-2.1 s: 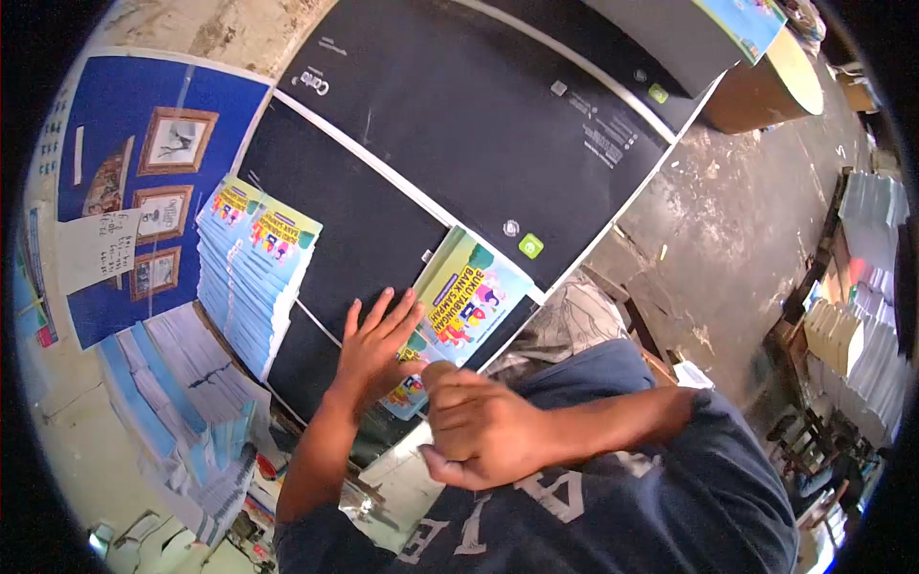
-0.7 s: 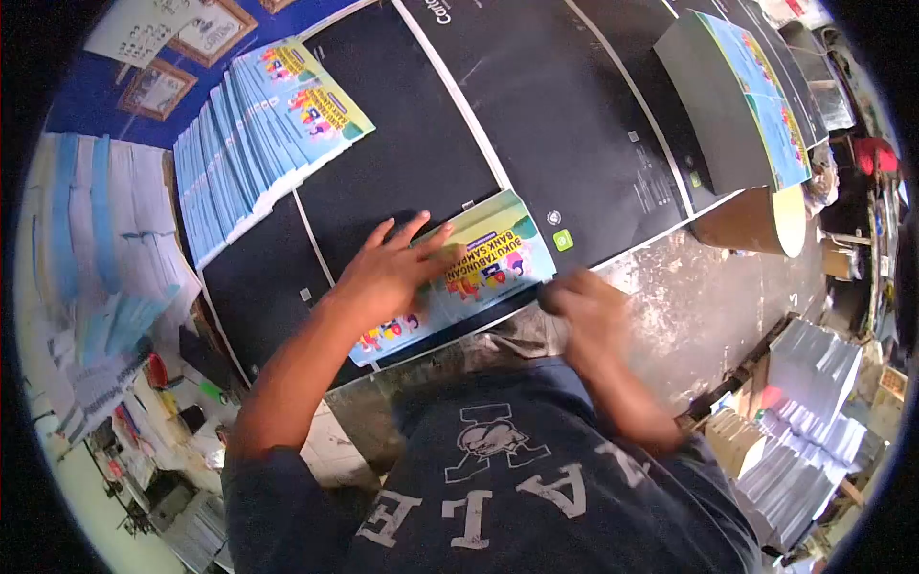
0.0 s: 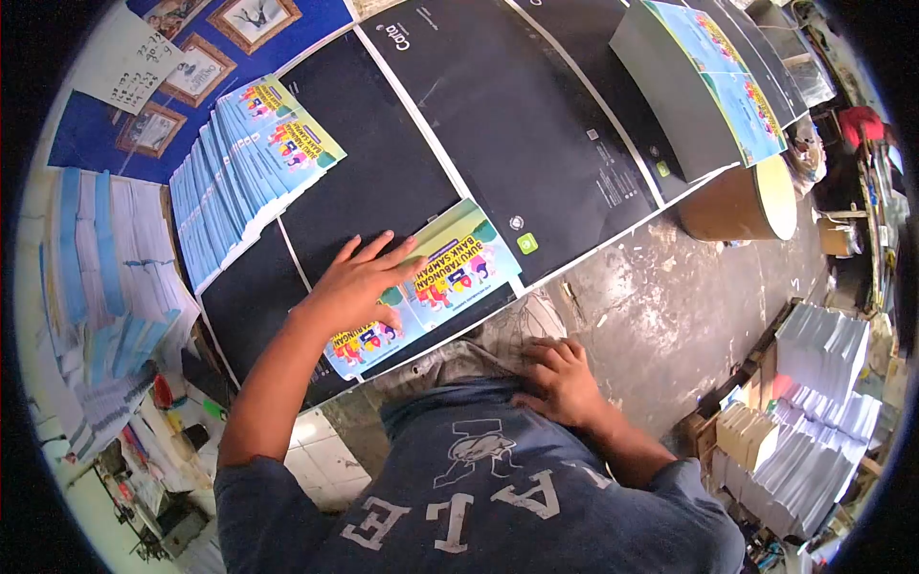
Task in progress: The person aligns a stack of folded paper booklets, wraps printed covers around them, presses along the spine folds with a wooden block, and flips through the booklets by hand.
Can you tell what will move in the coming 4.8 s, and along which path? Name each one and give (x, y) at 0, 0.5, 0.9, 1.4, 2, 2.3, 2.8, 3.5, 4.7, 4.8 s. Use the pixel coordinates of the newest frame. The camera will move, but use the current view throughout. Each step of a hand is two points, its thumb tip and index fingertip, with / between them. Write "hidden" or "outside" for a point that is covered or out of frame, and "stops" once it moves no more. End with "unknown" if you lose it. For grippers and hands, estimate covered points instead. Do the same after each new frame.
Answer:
cylindrical wooden block: (485, 274) (486, 278) (497, 276) (444, 294) (402, 326) (390, 332) (376, 337) (360, 351) (303, 378) (336, 363)
right hand: (519, 388)/(531, 362) (485, 281)/(483, 283) (509, 253)/(504, 286) (443, 304)/(461, 317) (396, 348)/(413, 356) (390, 367)/(409, 369) (378, 372)/(394, 366) (363, 386)/(374, 384) (315, 421)/(318, 420) (347, 402)/(348, 398)

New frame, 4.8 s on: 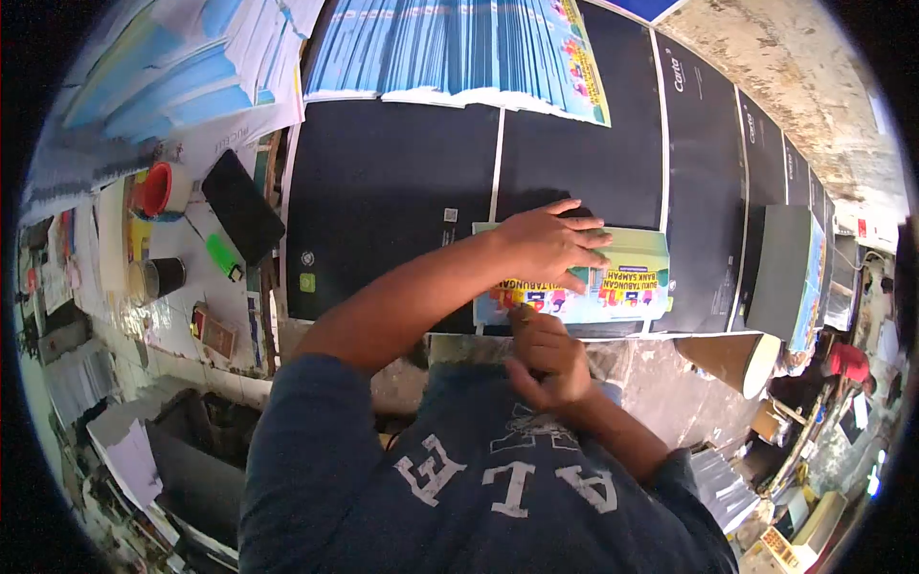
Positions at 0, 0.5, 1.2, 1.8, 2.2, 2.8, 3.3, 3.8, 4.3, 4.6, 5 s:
small stack of colorful folded booklets: (580, 276) (578, 273) (584, 276) (594, 276) (595, 273) (588, 275) (605, 274) (602, 269) (593, 271) stops
cylindrical wooden block: (523, 317) (508, 322) (486, 324) (641, 336) (703, 321) (625, 336) (628, 329) (630, 328) (640, 323) (680, 309) (639, 308)
left hand: (576, 300)/(603, 266) (578, 303)/(605, 270) (581, 289)/(606, 260) (572, 277)/(604, 255) (576, 286)/(602, 254) (573, 291)/(601, 248) (604, 263)/(604, 215) (599, 260)/(592, 236) (583, 254)/(605, 221) (582, 255)/(600, 238) (587, 259)/(599, 239)
right hand: (511, 365)/(519, 362) (481, 380)/(500, 380) (459, 370)/(474, 364) (625, 350)/(634, 346) (704, 356)/(684, 354) (619, 384)/(624, 378) (627, 345)/(621, 349) (629, 342)/(624, 346) (644, 328)/(631, 334) (692, 304)/(677, 314) (629, 310)/(631, 321)

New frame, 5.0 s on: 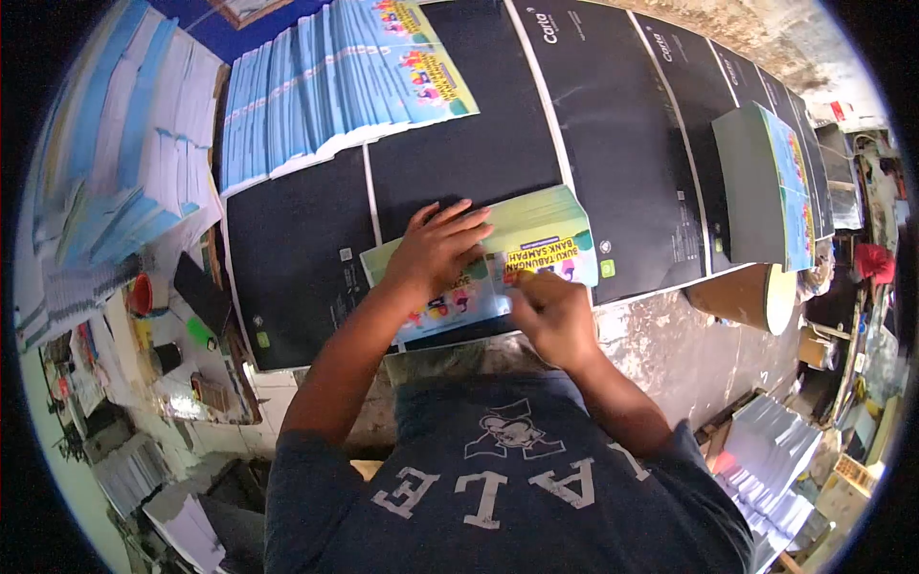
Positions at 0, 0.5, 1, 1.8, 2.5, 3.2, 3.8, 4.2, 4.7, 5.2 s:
small stack of colorful folded booklets: (485, 267) (478, 266) (479, 265) (473, 266) (474, 264) (473, 263) (472, 263) (466, 263) stops
cylindrical wooden block: (528, 287) (472, 304) (446, 326) (401, 336) (422, 325) (400, 336) (428, 340) (399, 342) (366, 347) (384, 365)
left hand: (478, 252)/(487, 228) (475, 263)/(481, 247) (467, 271)/(486, 242) (465, 266)/(483, 243) (464, 267)/(481, 241) (464, 268)/(482, 242) (464, 267)/(478, 239) (468, 268)/(485, 242) (467, 269)/(483, 242) (460, 262)/(473, 234)
right hand: (512, 293)/(526, 302) (466, 326)/(489, 334) (428, 365)/(441, 342) (395, 369)/(414, 373) (409, 351)/(426, 353) (402, 380)/(421, 384) (417, 378)/(428, 362) (412, 367)/(416, 349) (361, 389)/(373, 382) (374, 402)/(384, 396)

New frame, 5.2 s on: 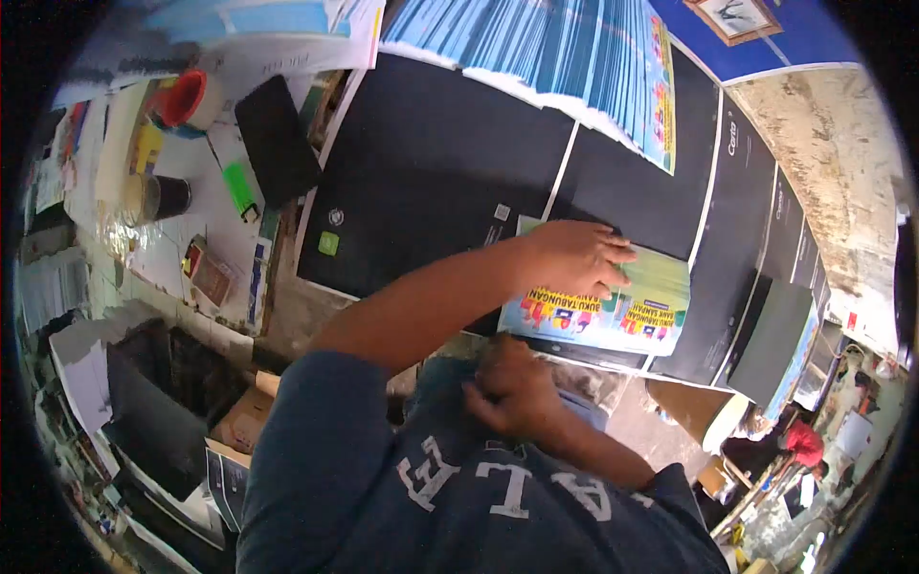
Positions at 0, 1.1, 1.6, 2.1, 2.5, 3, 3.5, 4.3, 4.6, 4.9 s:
small stack of colorful folded booklets: (603, 291) (613, 297) (613, 284) (630, 292) (632, 294) (642, 305) (640, 311) (619, 291) stops
cylindrical wooden block: (503, 356) (621, 365) (644, 358) (715, 363) (680, 359) (681, 377) (625, 357) (601, 364) (566, 347) (542, 355)
left hand: (605, 291)/(625, 273) (594, 290)/(615, 273) (587, 307)/(611, 283) (622, 308)/(631, 272) (624, 310)/(640, 271) (609, 315)/(611, 261) (607, 313)/(616, 264) (563, 297)/(605, 266) stops
right hand: (472, 389)/(488, 388) (611, 393)/(609, 388) (642, 374)/(638, 367) (714, 380)/(695, 387) (692, 365)/(667, 373) (695, 413)/(667, 423) (629, 367)/(615, 380) (616, 410)/(593, 413) (563, 394)/(557, 389) (525, 400)/(532, 393)

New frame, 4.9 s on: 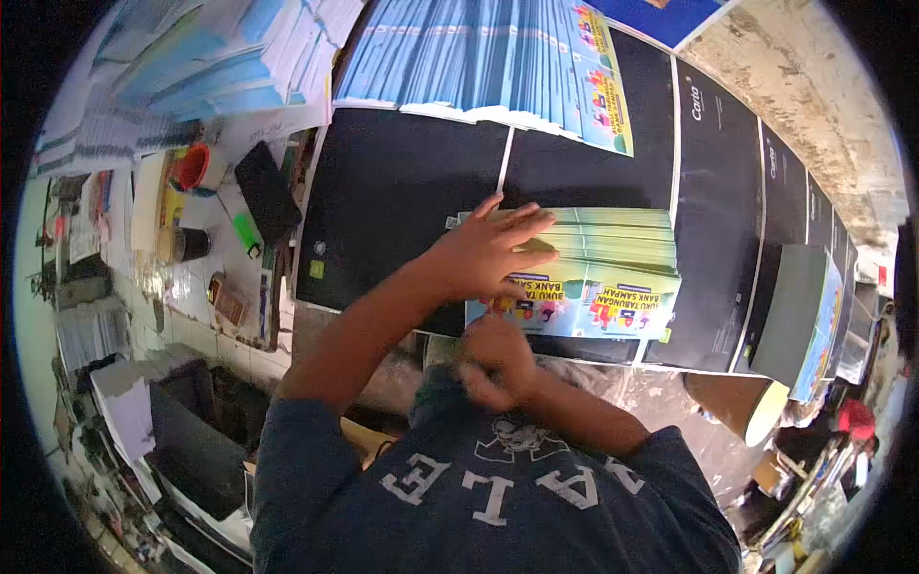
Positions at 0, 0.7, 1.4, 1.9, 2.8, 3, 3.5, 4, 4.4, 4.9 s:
small stack of colorful folded booklets: (574, 274) (589, 280) (596, 267) (609, 269) (576, 256) (566, 255) (569, 260) (580, 302) (582, 321) (597, 348)
cylindrical wooden block: (478, 342) (543, 330) (593, 337) (595, 335) (558, 338) (505, 332) (465, 340) (739, 278) (716, 237) (716, 237)
left hand: (520, 296)/(553, 253) (571, 306)/(582, 253) (590, 305)/(594, 266) (611, 309)/(624, 264) (551, 285)/(572, 252) (546, 284)/(570, 250) (538, 282)/(577, 221) (574, 320)/(591, 249) (582, 331)/(574, 262) (571, 359)/(562, 308)
right hand: (464, 383)/(474, 378) (560, 342)/(550, 355) (651, 372)/(646, 374) (669, 359)/(663, 361) (584, 350)/(579, 349) (509, 360)/(511, 350) (477, 383)/(480, 375) (781, 283)/(765, 267) (737, 344)/(733, 339) (604, 394)/(630, 365)

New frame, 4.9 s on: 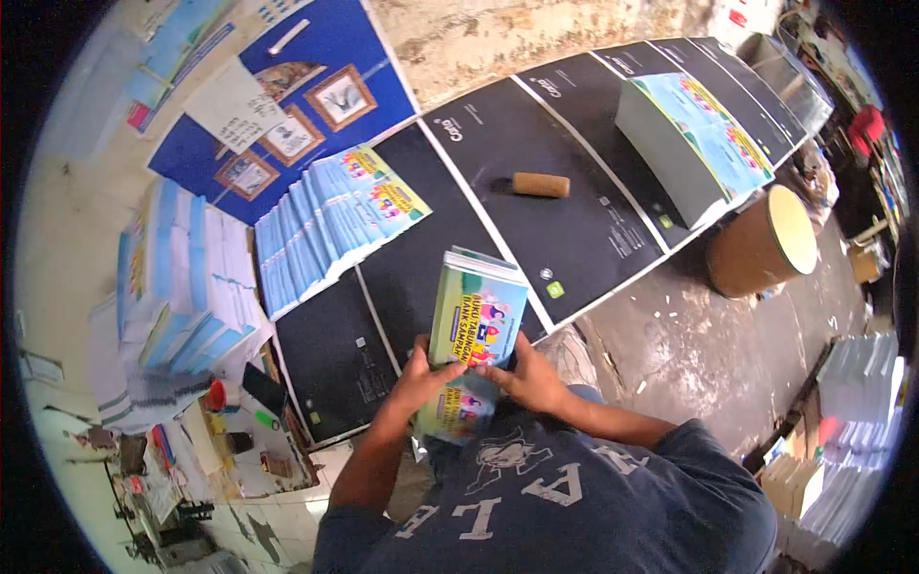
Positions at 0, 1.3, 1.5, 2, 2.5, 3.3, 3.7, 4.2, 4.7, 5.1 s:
small stack of colorful folded booklets: (470, 344) (422, 343) (428, 350) (410, 344) (408, 344) (430, 318) stops
left hand: (462, 365)/(442, 340) (406, 370)/(411, 354) (389, 379)/(399, 358) (369, 370)/(385, 349) (374, 365)/(389, 344) (372, 363)/(378, 340) (407, 348)/(398, 321) (430, 355)/(439, 351) (413, 357)/(432, 356) (415, 359)/(436, 359)
right hand: (482, 368)/(502, 335) (442, 336)/(474, 333) (462, 331)/(476, 335) (434, 349)/(461, 326) (454, 318)/(479, 319) (509, 263)/(499, 284) (459, 310)/(472, 317) (455, 321)/(467, 322) (459, 316)/(454, 324) (466, 318)/(461, 330)

